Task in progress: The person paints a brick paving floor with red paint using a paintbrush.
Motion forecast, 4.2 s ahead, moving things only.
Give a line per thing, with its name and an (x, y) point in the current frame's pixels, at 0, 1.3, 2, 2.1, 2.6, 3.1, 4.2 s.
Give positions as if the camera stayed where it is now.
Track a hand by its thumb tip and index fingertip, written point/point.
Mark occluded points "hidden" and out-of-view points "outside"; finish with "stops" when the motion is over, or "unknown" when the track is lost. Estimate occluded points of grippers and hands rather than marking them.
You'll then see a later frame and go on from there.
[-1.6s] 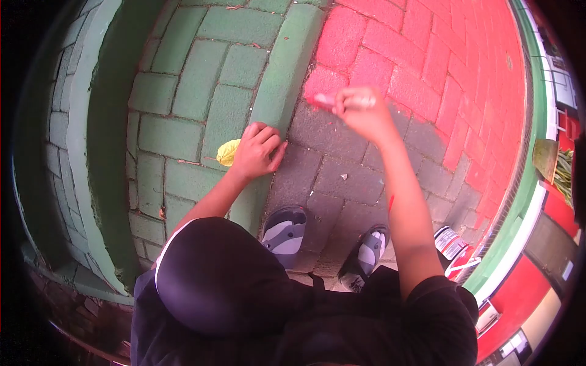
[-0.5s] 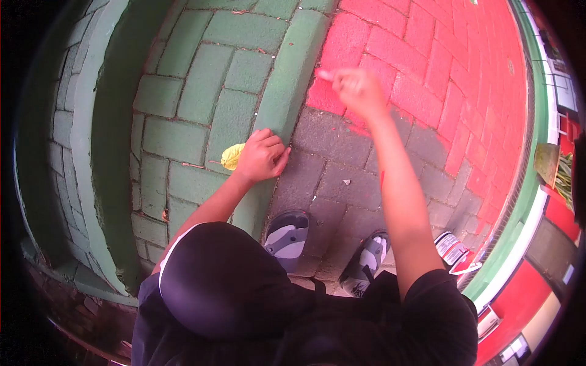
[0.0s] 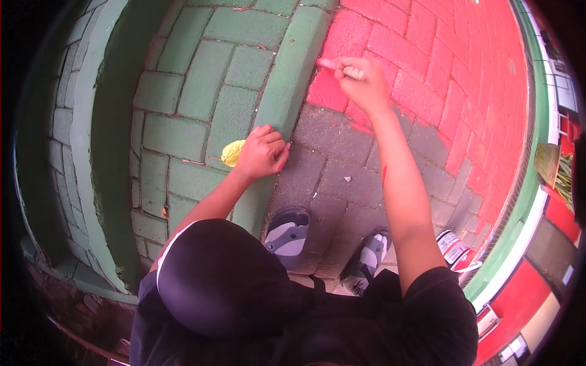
paintbrush with pale wooden handle: (340, 68) (356, 83) (379, 160) (383, 162) (386, 161) (338, 123) (340, 99)
left hand: (286, 146)/(277, 152) (287, 146)/(277, 152) (303, 86)/(305, 71) (309, 85)/(310, 73) (300, 74)/(298, 70) (236, 82)/(233, 80) (268, 109)/(265, 104)
right hand: (340, 76)/(340, 76) (355, 89)/(355, 92) (372, 162)/(381, 169) (375, 163)/(384, 171) (376, 160)/(385, 168) (342, 128)/(341, 130) (335, 107)/(342, 110)

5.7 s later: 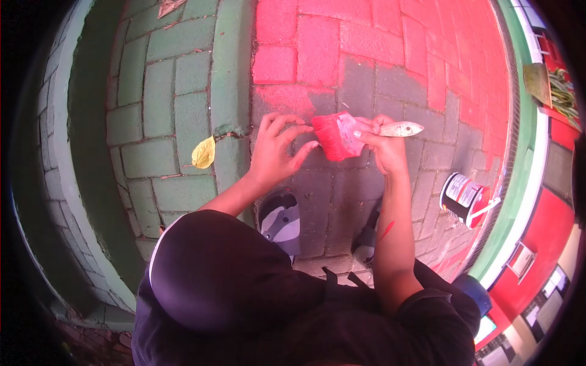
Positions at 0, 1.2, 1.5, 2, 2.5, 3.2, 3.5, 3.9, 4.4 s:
paintbrush with pale wooden handle: (359, 134) (496, 227) (489, 218) (491, 212) (490, 217) (489, 213) (485, 210) (491, 230) (491, 235)
left hand: (313, 143)/(308, 129) (277, 145)/(289, 141) (334, 191)/(343, 155) (357, 191)/(352, 177) (359, 144)/(351, 131) (327, 218)/(327, 210) (350, 204)/(350, 194) (355, 199)/(359, 189) (355, 211)/(361, 202)
right hand: (358, 136)/(374, 130) (496, 223)/(498, 226) (489, 215)/(490, 217) (491, 207)/(492, 209) (490, 213)/(492, 216) (487, 209)/(488, 211) (481, 208)/(482, 210) (493, 226)/(493, 231) (491, 231)/(493, 237)

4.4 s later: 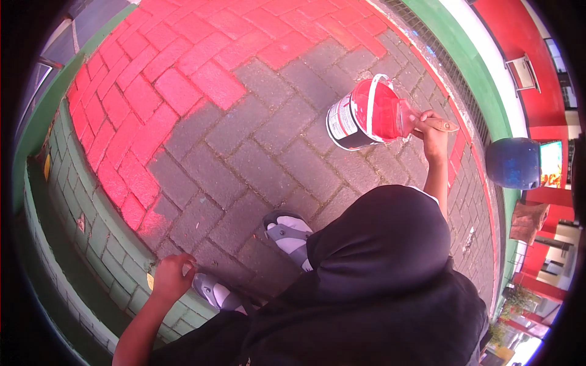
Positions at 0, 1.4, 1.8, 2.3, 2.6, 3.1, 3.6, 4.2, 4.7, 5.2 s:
paintbrush with pale wooden handle: (417, 121) (421, 79) (188, 80) (147, 183) (161, 194) (159, 189) (153, 184) (139, 171) (142, 177) (149, 177)
left hand: (194, 271)/(192, 262) (207, 221)/(190, 200) (215, 226)/(181, 236) (229, 249)/(183, 231) (227, 249)/(183, 230) unknown
right hand: (412, 116)/(422, 119) (440, 78)/(424, 62) (187, 65)/(180, 61) (154, 184)/(147, 187) (169, 197)/(167, 196) (163, 189)/(163, 189) (160, 186)/(158, 185) (147, 175)/(146, 176) (147, 176)/(147, 177) (155, 180)/(153, 180)

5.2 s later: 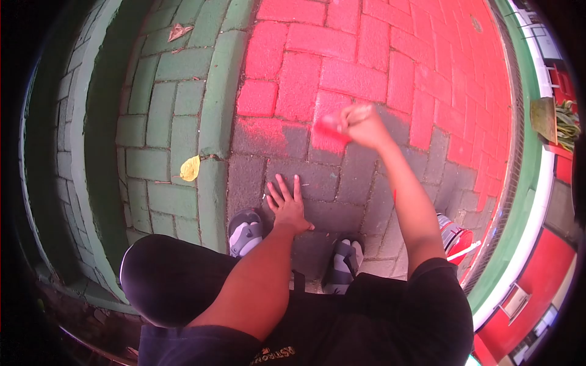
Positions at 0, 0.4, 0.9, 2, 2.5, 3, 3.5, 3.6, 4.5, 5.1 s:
paintbrush with pale wooden handle: (342, 122) (327, 168) (329, 167) (348, 126) (355, 118) (347, 136) (377, 114) (386, 115) (508, 273) (463, 253)
right hand: (343, 131)/(345, 130) (330, 175)/(332, 176) (332, 166)/(337, 172) (342, 129)/(354, 131) (348, 118)/(355, 120) (345, 136)/(344, 142) (369, 111)/(371, 112) (385, 111)/(387, 112) (510, 269)/(512, 274) (459, 249)/(461, 251)

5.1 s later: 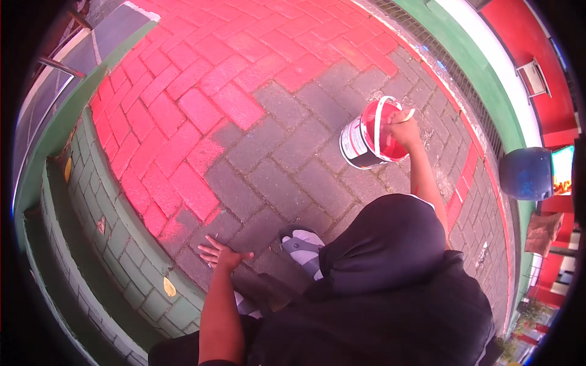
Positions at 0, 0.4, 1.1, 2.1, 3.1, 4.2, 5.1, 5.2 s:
paintbrush with pale wooden handle: (396, 124) (427, 129) (221, 52) (195, 148) (219, 119) (201, 143) (171, 181) (184, 158)
right hand: (387, 127)/(390, 125) (430, 127)/(436, 127) (232, 42)/(226, 35) (191, 143)/(194, 146) (211, 115)/(220, 116) (198, 142)/(199, 142) (166, 185)/(173, 187) (180, 158)/(182, 162)

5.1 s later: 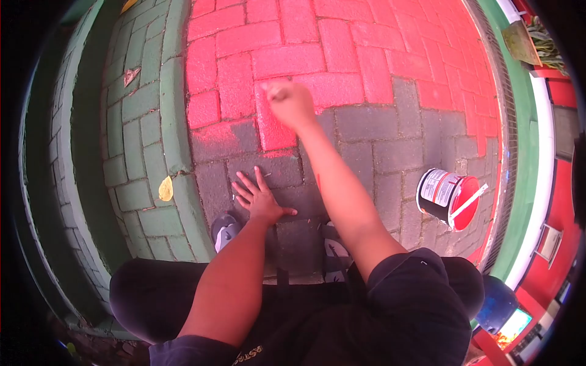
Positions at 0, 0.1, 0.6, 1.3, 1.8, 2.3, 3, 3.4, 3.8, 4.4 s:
paintbrush with pale wooden handle: (276, 91) (305, 80) (277, 97) (323, 161) (324, 147) (322, 98) (313, 147) (313, 104) (292, 148) (292, 124)
right hand: (266, 90)/(272, 98) (300, 75)/(300, 81) (273, 96)/(275, 97) (327, 165)/(330, 165) (324, 153)/(325, 156) (320, 107)/(320, 107) (312, 149)/(314, 152) (304, 118)/(308, 119) (292, 155)/(293, 155) (282, 130)/(291, 132)

